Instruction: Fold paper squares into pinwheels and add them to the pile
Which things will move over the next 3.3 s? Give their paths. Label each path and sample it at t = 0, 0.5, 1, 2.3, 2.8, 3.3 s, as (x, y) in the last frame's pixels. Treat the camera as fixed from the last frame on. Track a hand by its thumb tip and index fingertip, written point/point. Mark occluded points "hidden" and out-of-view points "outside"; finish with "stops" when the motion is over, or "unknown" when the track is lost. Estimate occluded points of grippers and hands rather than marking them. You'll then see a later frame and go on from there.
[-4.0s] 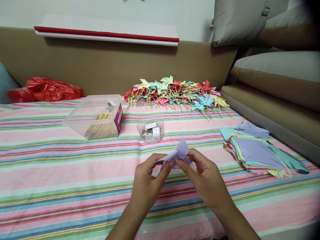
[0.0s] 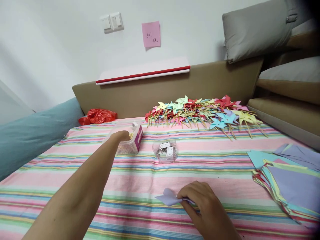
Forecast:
lavender paper pinwheel head: (173, 198) (173, 201) (196, 186) (166, 223) (176, 194) (179, 181)
thin wooden stick: hidden (134, 147) (155, 180) hidden (165, 199) (167, 193)
left hand: (135, 131)/(133, 129) (135, 153)/(135, 161) (154, 188)/(157, 201) unknown
right hand: (184, 198)/(179, 201) (173, 201)/(173, 204) (192, 190)/(190, 188) (173, 219)/(164, 216) (176, 194)/(173, 193) (177, 183)/(175, 182)

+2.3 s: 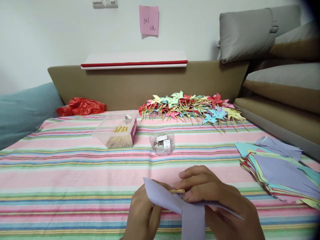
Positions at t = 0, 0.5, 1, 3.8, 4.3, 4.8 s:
lavender paper pinwheel head: (187, 208) (187, 180) (188, 168) (156, 148) stops
thin wooden stick: hidden (170, 188) (172, 183) (159, 177) stops
right hand: (194, 203)/(184, 201) (188, 180)/(184, 180) (187, 169)/(182, 170) unknown

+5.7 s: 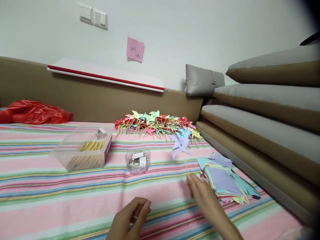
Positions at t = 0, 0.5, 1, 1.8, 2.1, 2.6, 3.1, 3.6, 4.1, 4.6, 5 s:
lavender paper pinwheel head: (181, 145) (193, 126) (196, 133) stops
lavender paper square with slits: (222, 180) (222, 180) (222, 180) (222, 180) (224, 180) (226, 159) (149, 210) (146, 204) (152, 216) (134, 195) (133, 191)
right hand: (189, 176)/(188, 188) (201, 140)/(203, 140) (214, 159)/(212, 158) (222, 188)/(216, 177) (221, 182)/(216, 177) (231, 160)/(222, 155) (159, 182)/(158, 194) (151, 190)/(149, 179) (151, 201)/(146, 193) (140, 213)/(132, 207) (141, 209)/(134, 214)

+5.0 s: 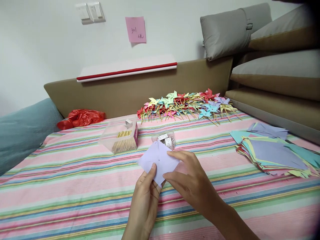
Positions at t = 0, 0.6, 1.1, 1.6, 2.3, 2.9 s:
lavender paper square with slits: (159, 161) (166, 160) (166, 161) (165, 160) (165, 161) (168, 165)
left hand: (157, 163)/(158, 156) (165, 166)/(168, 161) (169, 167)/(170, 163) (167, 168)/(169, 166) (171, 169)/(171, 167) (169, 170)/(167, 161)
right hand: (171, 175)/(165, 178) (171, 166)/(172, 169) (171, 166)/(172, 169) (172, 164)/(173, 167) (171, 165)/(172, 169) (177, 160)/(173, 162)

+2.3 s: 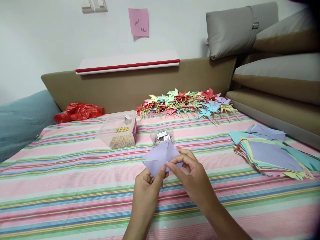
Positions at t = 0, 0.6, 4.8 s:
lavender paper square with slits: (163, 158) (166, 162) (153, 155)
left hand: (169, 166)/(169, 164) (167, 167)/(165, 158) (153, 157)/(151, 163)
right hand: (169, 162)/(170, 166) (176, 157)/(172, 159) unknown

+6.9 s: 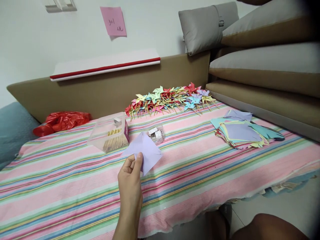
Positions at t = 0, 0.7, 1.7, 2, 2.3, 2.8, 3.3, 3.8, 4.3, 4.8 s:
lavender paper square with slits: (143, 152) (145, 145) (150, 142) (153, 141) (154, 140) (154, 140) (158, 142) (164, 151) (168, 140) (163, 143)
left hand: (143, 153)/(142, 159) (144, 146)/(145, 153) (149, 145)/(151, 153) (152, 146)/(155, 152) (155, 145)/(156, 152) (157, 145)/(156, 151) (159, 146)/(159, 153) (162, 152)/(162, 159) (162, 147)/(161, 144) (160, 144)/(161, 148)

